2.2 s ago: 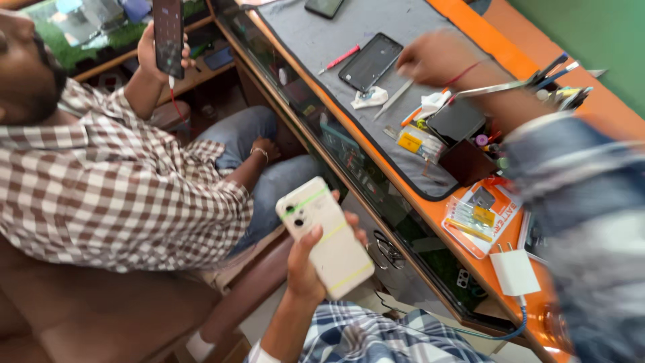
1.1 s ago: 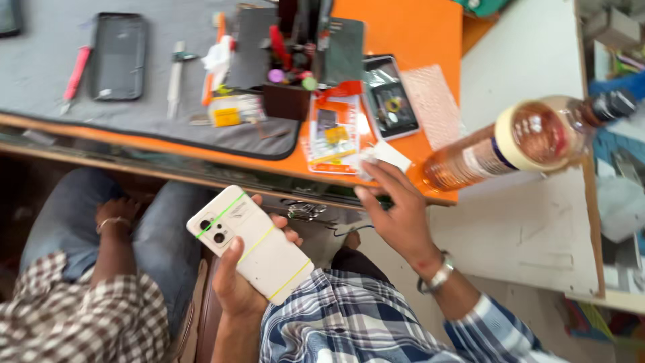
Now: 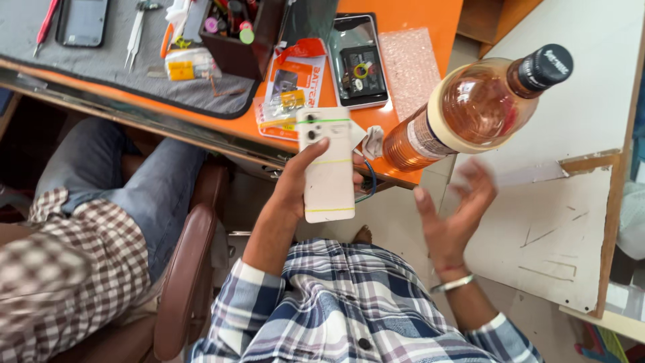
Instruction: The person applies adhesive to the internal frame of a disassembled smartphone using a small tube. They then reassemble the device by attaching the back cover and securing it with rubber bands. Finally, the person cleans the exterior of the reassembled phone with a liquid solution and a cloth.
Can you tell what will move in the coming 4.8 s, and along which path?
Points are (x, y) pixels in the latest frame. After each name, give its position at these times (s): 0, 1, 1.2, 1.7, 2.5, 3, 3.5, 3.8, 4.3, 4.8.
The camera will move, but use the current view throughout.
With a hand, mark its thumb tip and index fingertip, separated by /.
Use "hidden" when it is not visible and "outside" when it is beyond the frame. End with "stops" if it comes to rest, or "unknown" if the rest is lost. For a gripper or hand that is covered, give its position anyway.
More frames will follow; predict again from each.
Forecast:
white smartphone with rubber bands: (326, 164) (303, 177) (296, 182) (292, 187) (291, 192) (290, 193) (286, 196) (286, 202) (300, 206) (319, 197)
small white cleaning cloth: (372, 142) (372, 142) (372, 142) (372, 142) (372, 142) (372, 142) (372, 142) (372, 142) (367, 139) (366, 174)
plastic bottle of amber liquid: (466, 113) (478, 141) (479, 136) (482, 128) (475, 130) (464, 139) (479, 106) (471, 71) (451, 83) (451, 83)
left hand: (323, 139)/(352, 146) (296, 155)/(325, 155) (286, 162)/(316, 159) (280, 166)/(312, 160) (277, 170)/(313, 169) (277, 172)/(313, 170) (268, 178)/(312, 177) (268, 184)/(311, 182) (256, 183)/(318, 167) (271, 173)/(335, 163)
right hand: (416, 190)/(474, 165) (460, 171)/(471, 113) (462, 166)/(468, 110) (469, 160)/(478, 101) (465, 157)/(483, 99) (463, 177)/(484, 116) (425, 137)/(457, 101) (418, 113)/(452, 66) (373, 153)/(379, 133) (373, 167)/(385, 164)

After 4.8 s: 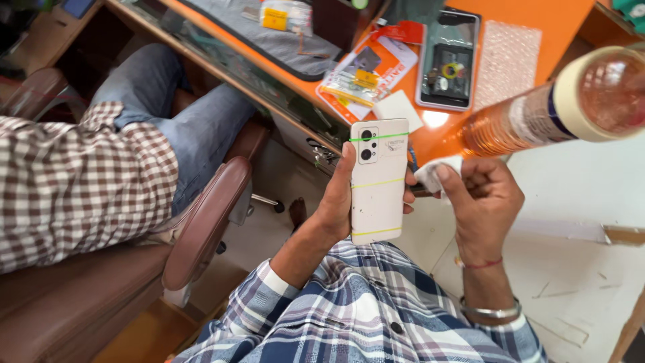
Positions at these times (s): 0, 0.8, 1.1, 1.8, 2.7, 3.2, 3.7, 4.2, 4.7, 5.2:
white smartphone with rubber bands: (379, 182) (395, 186) (395, 187) (395, 180) (384, 159) (381, 150) (375, 151) (383, 154) (398, 159) (402, 160)
small white cleaning cloth: (436, 172) (429, 143) (426, 145) (420, 139) (390, 170) (380, 172) (374, 185) (379, 195) (391, 212) (390, 214)
left hand: (342, 144)/(403, 153) (370, 153)/(415, 156) (372, 156)/(414, 159) (369, 149)/(413, 154) (327, 129)/(400, 120) (328, 122)/(401, 112) (317, 124)/(393, 112) (338, 120)/(402, 135) (364, 123)/(413, 147) (368, 119)/(417, 149)
right hand: (443, 168)/(457, 169) (419, 173)/(416, 147) (420, 182)/(415, 157) (412, 181)/(410, 150) (376, 212)/(382, 182) (366, 218)/(377, 183) (358, 228)/(373, 186) (372, 231)/(378, 199) (392, 226)/(392, 210) (389, 246)/(390, 214)

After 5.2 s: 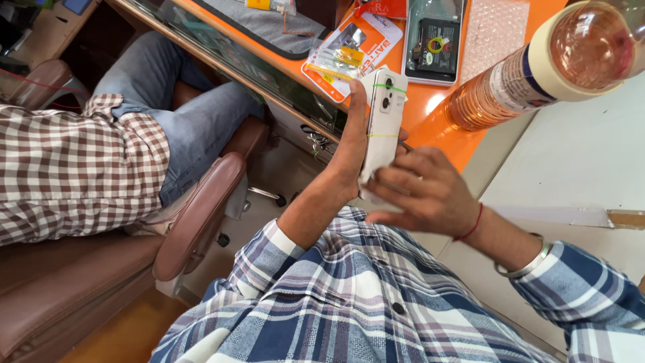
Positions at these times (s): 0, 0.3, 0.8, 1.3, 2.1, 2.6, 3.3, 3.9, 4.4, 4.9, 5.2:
white smartphone with rubber bands: (383, 134) (382, 140) (381, 142) (380, 137) (376, 140) (382, 137) (389, 149) (380, 136) (363, 121) (343, 111) (348, 111)
small white cleaning cloth: (365, 182) (362, 183) (359, 184) (369, 131) (368, 147) (374, 137) (381, 139) (375, 142) (391, 155) (386, 164) (403, 145)
left hand: (346, 91)/(400, 124) (345, 91)/(401, 120) (340, 97)/(402, 127) (343, 101)/(396, 114) (349, 104)/(392, 118) (358, 114)/(401, 129) (363, 113)/(413, 120) (333, 96)/(402, 114) (310, 85)/(386, 75) (284, 94)/(348, 59) (288, 94)/(351, 64)
right hand: (368, 217)/(368, 184) (372, 218)/(372, 183) (372, 218)/(369, 185) (381, 155)/(372, 138) (376, 166)/(366, 149) (380, 156)/(372, 136) (398, 150)/(381, 137) (387, 167)/(371, 149) (405, 180)/(384, 163) (400, 177)/(390, 158) (405, 175)/(393, 156)

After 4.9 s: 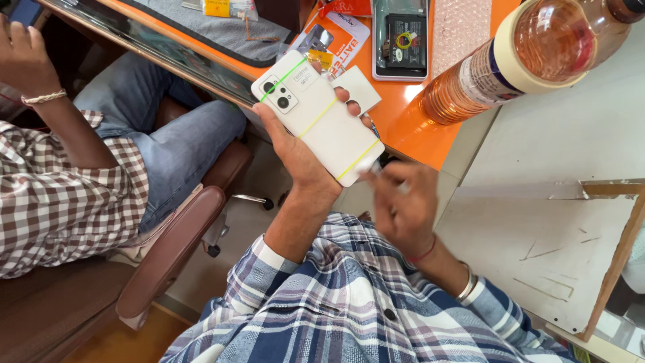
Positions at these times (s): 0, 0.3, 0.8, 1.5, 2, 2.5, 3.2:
white smartphone with rubber bands: (317, 119) (323, 118) (335, 116) (355, 116) (368, 124) (328, 128) (253, 80)
small white cleaning cloth: (367, 168) (382, 148) (378, 160) (398, 148) (407, 129) (387, 134) hidden
left hand: (255, 107)/(318, 65) (258, 107)/(321, 70) (268, 98)/(337, 67) (296, 81)/(377, 60) (305, 86)/(390, 64) (269, 97)/(342, 71) (214, 33)/(220, 26)
right hand: (383, 180)/(370, 163) (387, 178)/(373, 161) (390, 181)/(377, 170) (415, 167)/(405, 156) (421, 159)/(413, 136) (403, 147)/(387, 133) (274, 110)/(278, 98)

